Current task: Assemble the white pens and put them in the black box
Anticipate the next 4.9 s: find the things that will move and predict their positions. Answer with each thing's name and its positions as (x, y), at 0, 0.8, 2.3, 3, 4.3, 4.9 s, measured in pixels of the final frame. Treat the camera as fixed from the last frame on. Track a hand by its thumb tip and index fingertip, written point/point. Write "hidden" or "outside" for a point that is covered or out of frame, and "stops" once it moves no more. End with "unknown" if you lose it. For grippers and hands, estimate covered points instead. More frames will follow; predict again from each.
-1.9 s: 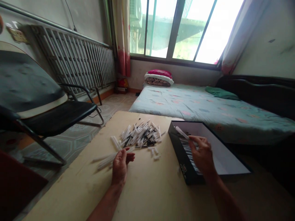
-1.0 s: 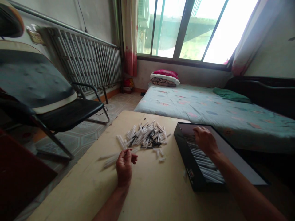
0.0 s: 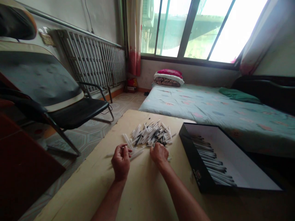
white pen: hidden (135, 150) (149, 155) (145, 154) (144, 153) (146, 154)
left hand: (128, 147)/(128, 145) (140, 158)/(142, 158) (147, 155)/(148, 154) (145, 153)/(143, 153) (145, 153)/(143, 153) (147, 153)/(145, 153)
right hand: (154, 147)/(155, 149) (169, 164)/(168, 166) (173, 164)/(169, 160) (171, 163)/(168, 159) (168, 156)/(165, 153) (159, 163)/(159, 161)

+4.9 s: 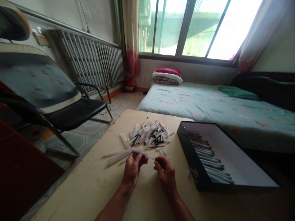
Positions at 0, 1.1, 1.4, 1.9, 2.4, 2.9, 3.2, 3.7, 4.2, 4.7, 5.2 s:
right hand: (156, 162)/(156, 160) (156, 160)/(156, 165) (157, 160)/(155, 167) (157, 160)/(153, 166) (155, 161)/(155, 159) (158, 159)/(154, 162) (157, 159)/(155, 167) (157, 159)/(154, 168) (157, 159)/(154, 167) (155, 160)/(154, 160) (156, 160)/(154, 161)

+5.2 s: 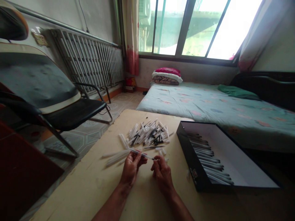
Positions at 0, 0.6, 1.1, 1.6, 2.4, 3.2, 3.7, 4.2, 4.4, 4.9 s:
white pen: (143, 154) (143, 154) (146, 157) (180, 151) (160, 151) (147, 159) (144, 158) (145, 160) (146, 160) (152, 153)
translucent pen cap: hidden hidden hidden (154, 162) (143, 154) (137, 152) (138, 153) hidden hidden hidden
left hand: (143, 153)/(141, 153) (143, 153)/(140, 152) (147, 156)/(145, 156) (158, 164)/(159, 162) (147, 155)/(146, 154) (138, 151)/(138, 153) (139, 151)/(140, 151) (141, 152)/(141, 152) (141, 153)/(142, 153) (136, 149)/(139, 146)
right hand: (155, 160)/(153, 161) (155, 161)/(153, 162) (153, 164)/(151, 158) (178, 157)/(175, 158) (165, 160)/(162, 160) (156, 168)/(153, 166) (151, 167)/(148, 166) (150, 165)/(148, 173) (152, 164)/(149, 173) (156, 159)/(151, 163)

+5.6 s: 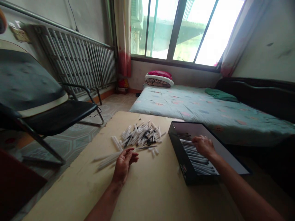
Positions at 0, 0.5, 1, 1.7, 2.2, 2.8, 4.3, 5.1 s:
white pen: hidden hidden hidden hidden (123, 153) (125, 154) (129, 154) (134, 155)
thin black ink refill: hidden hidden hidden (137, 151) (137, 151) (137, 151) (146, 153) (142, 157)
left hand: (133, 151)/(134, 149) (132, 151)/(133, 149) (118, 151)/(117, 148) (120, 151)/(119, 149) (124, 156)/(126, 155) (126, 159)/(127, 159) (130, 154)/(129, 153) (133, 155)/(133, 153)
right hand: (195, 143)/(192, 142) (196, 136)/(193, 133) (169, 185)/(171, 172) (146, 158)/(146, 149) (151, 156)/(149, 154) (151, 156)/(148, 154) (157, 153)/(158, 151) (150, 159)/(148, 157)

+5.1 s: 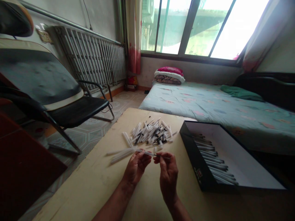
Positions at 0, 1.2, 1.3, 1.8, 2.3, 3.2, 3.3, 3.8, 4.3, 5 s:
small pen tip: hidden hidden hidden hidden hidden (160, 144) (160, 149) (156, 158) stops
right hand: (163, 159)/(161, 157) (164, 142)/(162, 141) (161, 143)/(161, 141) (165, 152)/(164, 151) (167, 147)/(165, 146) (161, 144)/(158, 144) (162, 148)/(160, 148) (157, 160)/(158, 157) (157, 159)/(157, 158) (160, 158)/(157, 168)

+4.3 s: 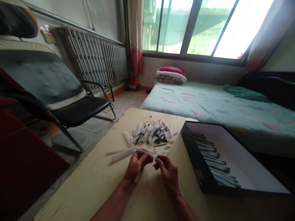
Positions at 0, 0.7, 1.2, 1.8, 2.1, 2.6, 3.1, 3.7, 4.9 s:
white pen: (146, 153) (146, 153) (146, 152) (146, 152) (146, 152) (146, 153) (155, 150) (168, 147) (148, 157)
translucent pen cap: hidden hidden hidden hidden hidden hidden hidden (155, 143) (141, 150)
left hand: (148, 153)/(147, 152) (149, 154)/(148, 153) (148, 153)/(147, 153) (148, 153)/(147, 153) (148, 153)/(146, 152) (149, 154)/(147, 153) (152, 154)/(151, 151) (160, 151)/(160, 148) (140, 148)/(140, 147)
right hand: (158, 159)/(157, 158) (160, 158)/(157, 169) (158, 159)/(156, 162) (159, 159)/(156, 166) (158, 159)/(156, 161) (159, 159)/(156, 169) (163, 159)/(160, 157) (169, 155)/(167, 156) (154, 165)/(152, 165)

